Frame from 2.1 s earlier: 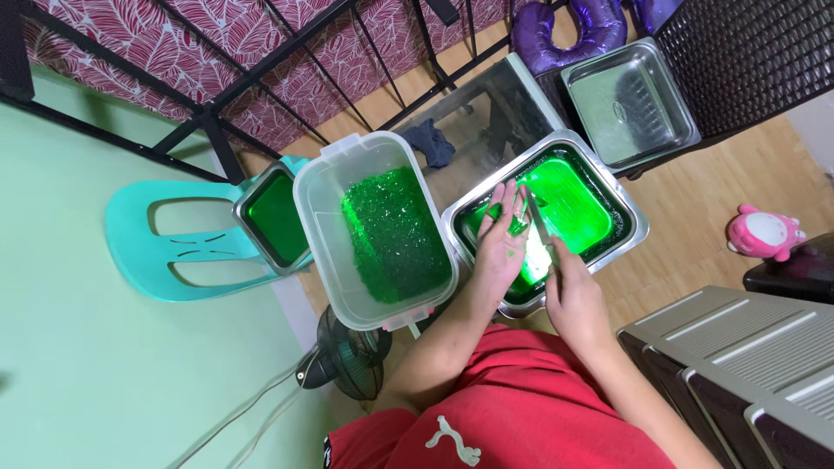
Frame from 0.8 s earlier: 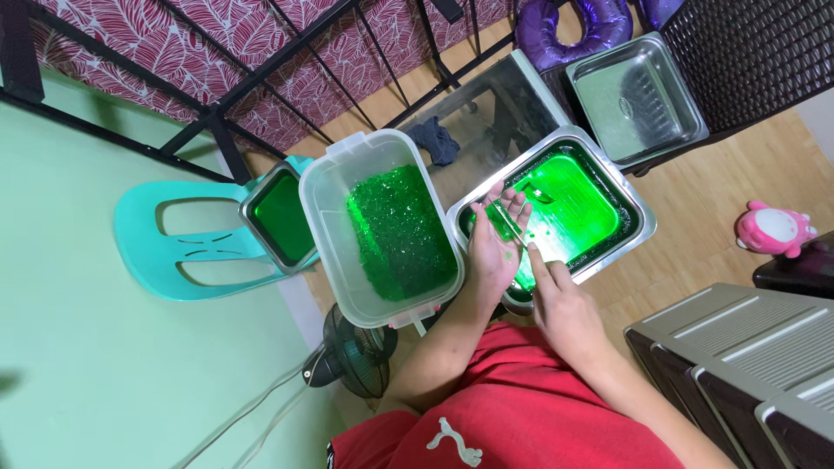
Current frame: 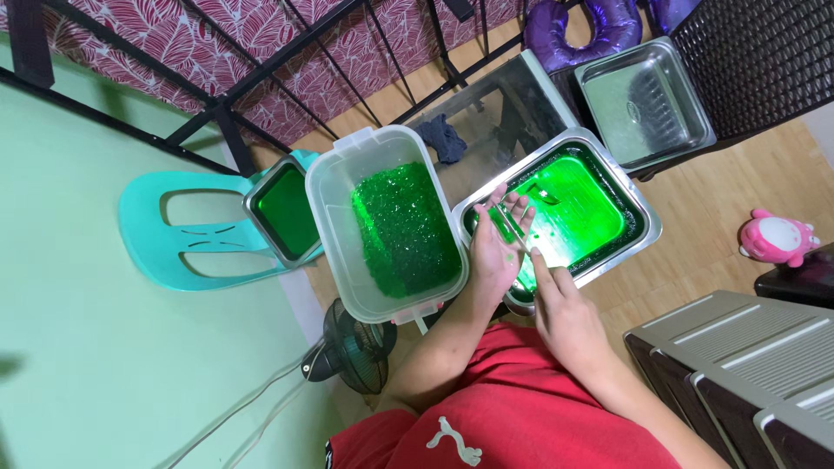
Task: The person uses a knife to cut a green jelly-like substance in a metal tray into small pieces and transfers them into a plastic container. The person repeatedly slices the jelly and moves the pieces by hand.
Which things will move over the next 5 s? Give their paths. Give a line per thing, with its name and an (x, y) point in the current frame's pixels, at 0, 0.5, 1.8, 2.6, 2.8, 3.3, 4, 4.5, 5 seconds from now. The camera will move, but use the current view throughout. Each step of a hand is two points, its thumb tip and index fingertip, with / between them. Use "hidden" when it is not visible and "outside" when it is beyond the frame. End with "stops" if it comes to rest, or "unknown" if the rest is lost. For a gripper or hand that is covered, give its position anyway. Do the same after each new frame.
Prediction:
small knife with pale handle: (525, 245) (540, 254) (557, 236) (536, 248) (528, 249) (494, 247) (490, 227) (646, 222) (634, 248)
green jelly piece: (504, 224) (508, 235) (517, 243) (505, 248) (495, 248) (460, 249) hidden hidden hidden
left hand: (475, 205)/(503, 187) (487, 202)/(519, 186) (528, 267)/(533, 200) (435, 219)/(517, 196) (426, 221)/(504, 195) (392, 229)/(464, 193) (419, 230)/(419, 204) (536, 208)/(556, 194) (533, 203)/(539, 189)
right hand: (535, 299)/(532, 254) (569, 295)/(553, 258) (611, 257)/(574, 230) (595, 260)/(554, 239) (582, 257)/(543, 239) (541, 245)/(502, 237) (531, 232)/(501, 220) (652, 237)/(654, 220) (644, 264)/(647, 247)

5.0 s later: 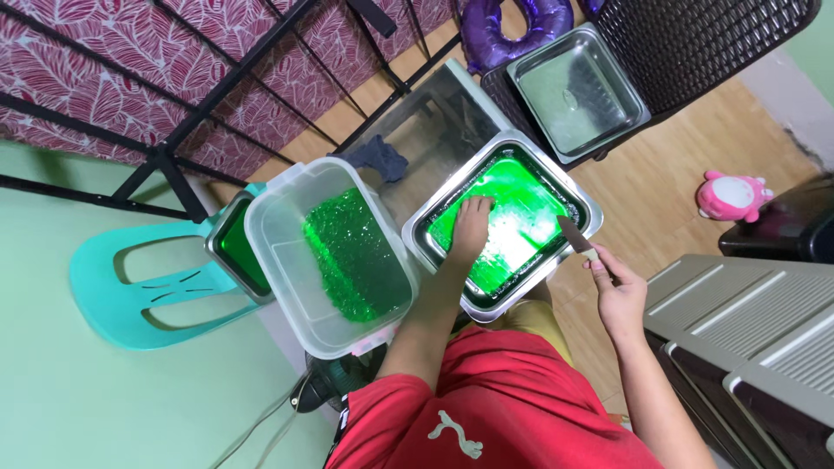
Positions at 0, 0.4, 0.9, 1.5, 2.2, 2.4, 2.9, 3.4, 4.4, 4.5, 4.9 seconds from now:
small knife with pale handle: (582, 246) (550, 239) (568, 244) (508, 259) (484, 267) (483, 267) (486, 274) (478, 275) stops
green jelly piece: hidden (507, 273) (491, 261) (468, 243) (460, 256) (459, 259) stops
left hand: (487, 210)/(491, 195) (496, 228)/(496, 219) (510, 277)/(524, 263) (451, 219)/(468, 215) (444, 228)/(459, 217) (437, 229)/(461, 219) (428, 224)/(455, 215) (431, 224)/(457, 225) stops
right hand: (594, 261)/(594, 244) (560, 253)/(560, 235) (577, 261)/(577, 245) (522, 290)/(526, 264) (496, 317)/(489, 269) (497, 317)/(488, 268) (501, 321)/(490, 272) (493, 323)/(482, 276) (491, 330)/(480, 279) stops

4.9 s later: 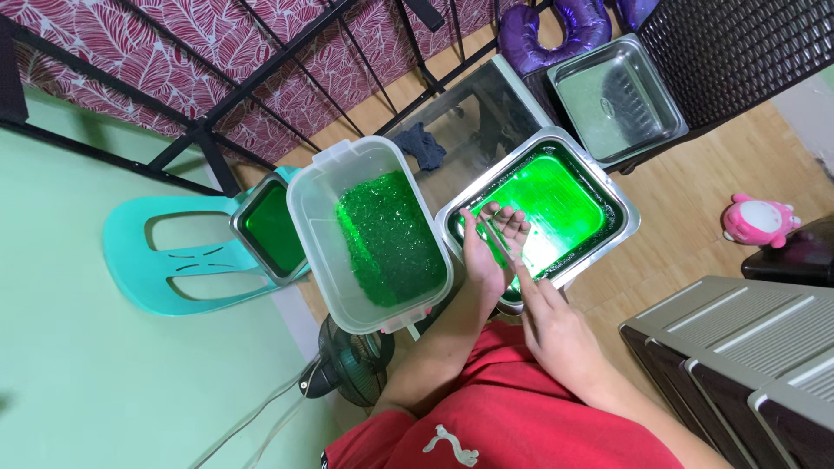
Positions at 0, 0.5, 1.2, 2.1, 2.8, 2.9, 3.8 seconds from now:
small knife with pale handle: (511, 261) (527, 252) (535, 245) (523, 257) (521, 262) (521, 268) (489, 231)
green jelly piece: (494, 244) (500, 248) (493, 258) (480, 259) (471, 259) (471, 258) (453, 255)
left hand: (462, 210)/(493, 212) (478, 206)/(518, 185) (481, 219)/(517, 193) (465, 224)/(502, 194) (451, 226)/(483, 192) (449, 226)/(481, 192) (429, 224)/(448, 208)
right hand: (526, 314)/(520, 263) (578, 280)/(553, 251) (594, 264)/(555, 239) (573, 268)/(541, 250) (569, 270)/(531, 256) (574, 272)/(534, 258) (543, 246)/(503, 224)

